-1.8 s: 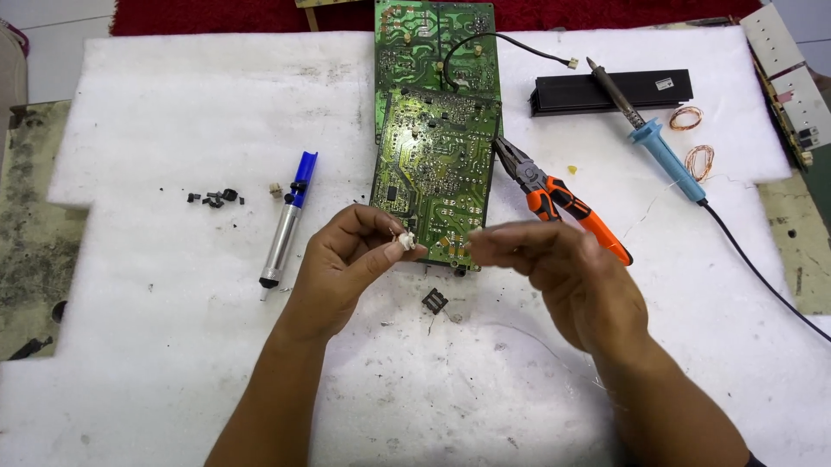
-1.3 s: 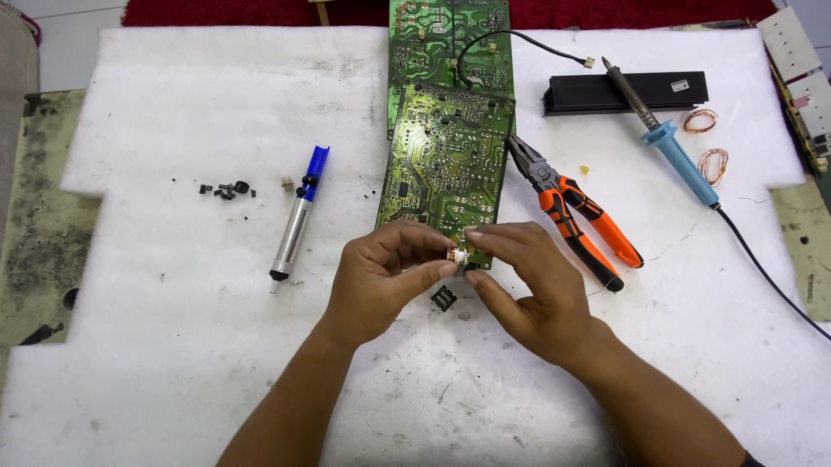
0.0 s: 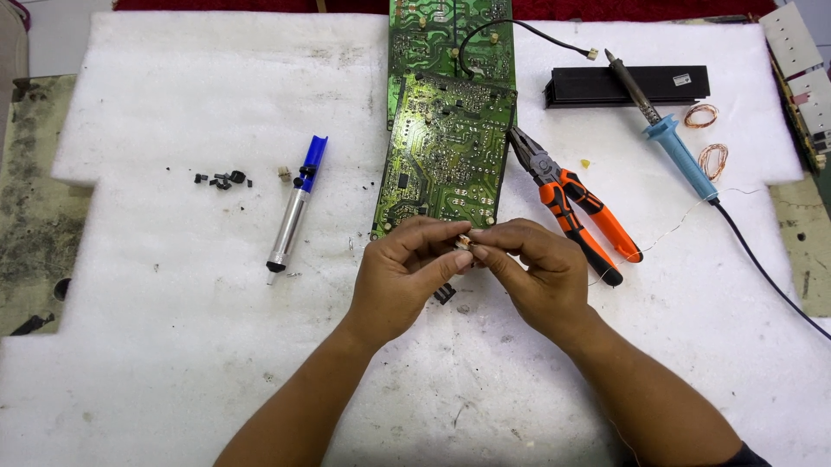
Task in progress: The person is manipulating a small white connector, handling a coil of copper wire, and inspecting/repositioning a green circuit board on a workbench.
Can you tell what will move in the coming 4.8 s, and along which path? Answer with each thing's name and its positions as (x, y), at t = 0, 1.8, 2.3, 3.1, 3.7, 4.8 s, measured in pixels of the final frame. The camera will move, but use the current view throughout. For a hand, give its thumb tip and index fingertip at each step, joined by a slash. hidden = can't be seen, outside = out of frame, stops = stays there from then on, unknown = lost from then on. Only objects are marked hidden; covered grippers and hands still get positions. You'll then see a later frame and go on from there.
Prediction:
small white plastic connector bobbin: (464, 243) (359, 198) (399, 210) (446, 231) (433, 227) (458, 244)
long thin copper wire strand: (656, 240) (575, 331) (571, 329) (582, 357) (556, 315) (640, 302)
left hand: (467, 257)/(468, 226) (352, 199)/(359, 189) (395, 211)/(398, 193) (438, 237)/(449, 227) (427, 235)/(433, 224) (449, 249)/(457, 241)
right hand: (476, 245)/(474, 233) (830, 143)/(818, 140) (737, 129)/(718, 148) (500, 253)/(495, 253) (527, 238)/(527, 225) (494, 249)/(489, 240)

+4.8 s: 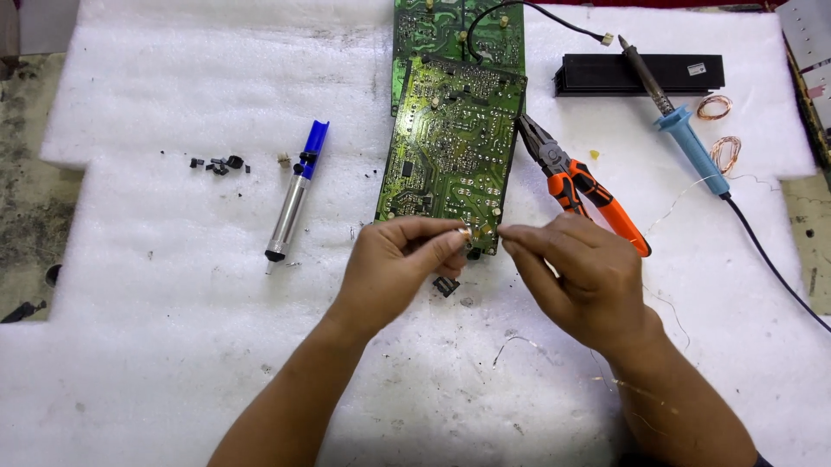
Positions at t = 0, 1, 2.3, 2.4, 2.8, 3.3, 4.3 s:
small white plastic connector bobbin: (465, 235) (453, 215) (449, 222) (455, 223) (466, 240) (437, 213) (463, 246)
long thin copper wire strand: (656, 298) (641, 293) (578, 297) (580, 315) (648, 300) (592, 332) (658, 286)
left hand: (455, 241)/(464, 232) (454, 228)/(449, 206) (438, 222)/(445, 217) (449, 227)/(454, 218) (458, 243)/(460, 235) (431, 213)/(432, 217) (456, 241)/(460, 237)
right hand: (504, 241)/(499, 231) (502, 245)/(504, 189) (559, 216)/(555, 205) (542, 215)/(542, 175) (497, 241)/(488, 233) (530, 237)/(538, 232) (500, 232)/(498, 229)

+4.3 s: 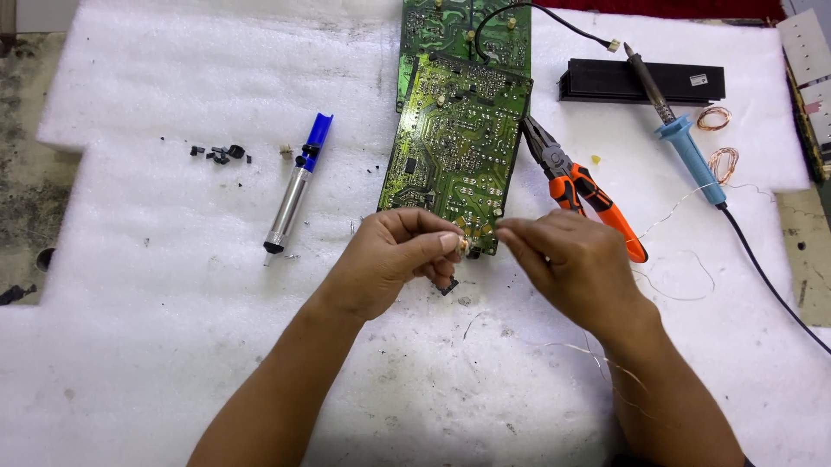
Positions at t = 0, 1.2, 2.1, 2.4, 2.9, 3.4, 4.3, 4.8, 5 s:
small white plastic connector bobbin: (464, 244) (454, 228) (476, 250) (455, 226) (468, 237) (474, 244) (478, 255) (467, 229) (464, 231)
long thin copper wire strand: (656, 288) (662, 330) (674, 332) (686, 361) (692, 351) (684, 352) (682, 341) (693, 337) (685, 347)
left hand: (456, 239)/(461, 234) (444, 224)/(451, 222) (467, 251)/(471, 241) (447, 226)/(448, 223) (461, 239)/(462, 230) (466, 252)/(468, 240) (473, 256)/(467, 256) (459, 230)/(458, 233) (461, 235)/(458, 233)
right hand: (500, 231)/(499, 228) (498, 248)/(493, 247) (487, 241)/(481, 230) (494, 248)/(485, 240) (491, 253)/(486, 205) (490, 231)/(482, 222) (494, 232)/(483, 221) (541, 197)/(529, 185) (496, 237)/(491, 208)

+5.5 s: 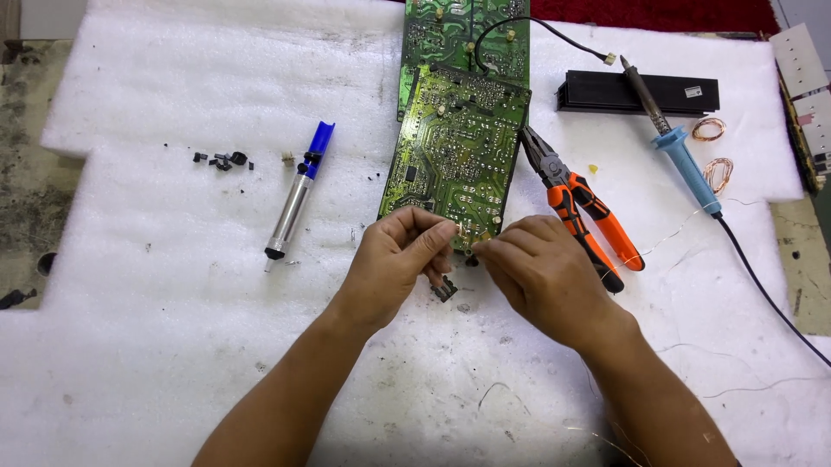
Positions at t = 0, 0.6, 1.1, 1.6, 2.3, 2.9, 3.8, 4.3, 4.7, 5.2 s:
small white plastic connector bobbin: (458, 230) (456, 226) (467, 238) (469, 244) (464, 235) (466, 234) (471, 237) (485, 258) (467, 235) (474, 242)
long thin copper wire strand: (675, 346) (704, 376) (703, 378) (691, 354) (696, 332) (669, 360) (687, 325) (687, 334) (692, 369) (695, 368)
left hand: (449, 225)/(452, 231) (453, 232)/(451, 231) (461, 241)/(456, 248) (462, 242)/(462, 247) (456, 236)/(455, 243) (465, 240)/(459, 227) (461, 236)/(461, 240) (474, 255)/(474, 255) (458, 230)/(461, 237) (469, 243)/(468, 245)
right hand: (482, 251)/(476, 252) (489, 255)/(492, 205) (501, 244)/(493, 234) (505, 239)/(497, 203) (545, 210)/(539, 203) (480, 252)/(479, 243) (480, 252)/(474, 231) (500, 231)/(496, 225) (494, 247)/(488, 244) (501, 233)/(502, 230)

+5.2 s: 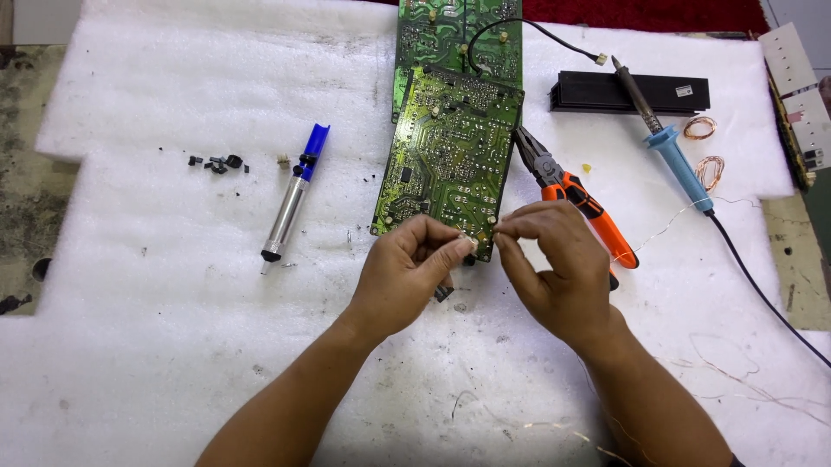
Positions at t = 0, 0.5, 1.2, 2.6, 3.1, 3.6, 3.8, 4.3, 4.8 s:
small white plastic connector bobbin: (470, 243) (462, 238) (460, 234) (459, 233) (443, 222) (466, 244) (473, 252) (459, 238) (292, 177)
long thin copper wire strand: (688, 363) (709, 386) (707, 383) (718, 330) (724, 316) (724, 312) (718, 317) (693, 372) (614, 389)
left hand: (465, 243)/(463, 245) (455, 236)/(455, 239) (455, 235)/(453, 231) (455, 235)/(451, 234) (437, 217)/(435, 229) (457, 235)/(459, 240) (465, 246)/(465, 248) (450, 229)/(451, 245) (295, 178)/(283, 172)
right hand: (496, 233)/(497, 230) (527, 214)/(524, 208) (478, 257)/(477, 250) (476, 262)/(475, 258) (474, 278)/(474, 284) (468, 261)/(460, 225) (483, 241)/(473, 231) (482, 247)/(483, 248) (508, 212)/(504, 209)

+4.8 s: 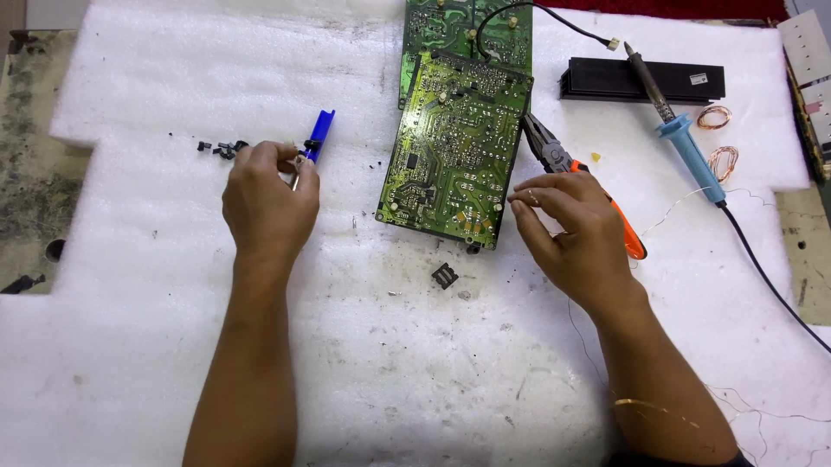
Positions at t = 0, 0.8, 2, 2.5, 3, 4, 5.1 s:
small white plastic connector bobbin: (299, 161) (359, 147) stops
long thin copper wire strand: (617, 376) (574, 318) (565, 333) (546, 330) (540, 341) (536, 343) (549, 312)
left hand: (302, 162)/(289, 156) (453, 255)/(473, 239) (468, 241)/(470, 214) (471, 238)/(478, 224) (478, 251)/(485, 239) (474, 230)/(476, 215) (488, 259)/(492, 253)
right hand: (514, 198)/(510, 195) (502, 247)/(489, 242) (492, 247)/(475, 249) (480, 253)/(475, 275) (471, 276)/(480, 306) (479, 247)/(470, 232) (489, 276)/(460, 260)

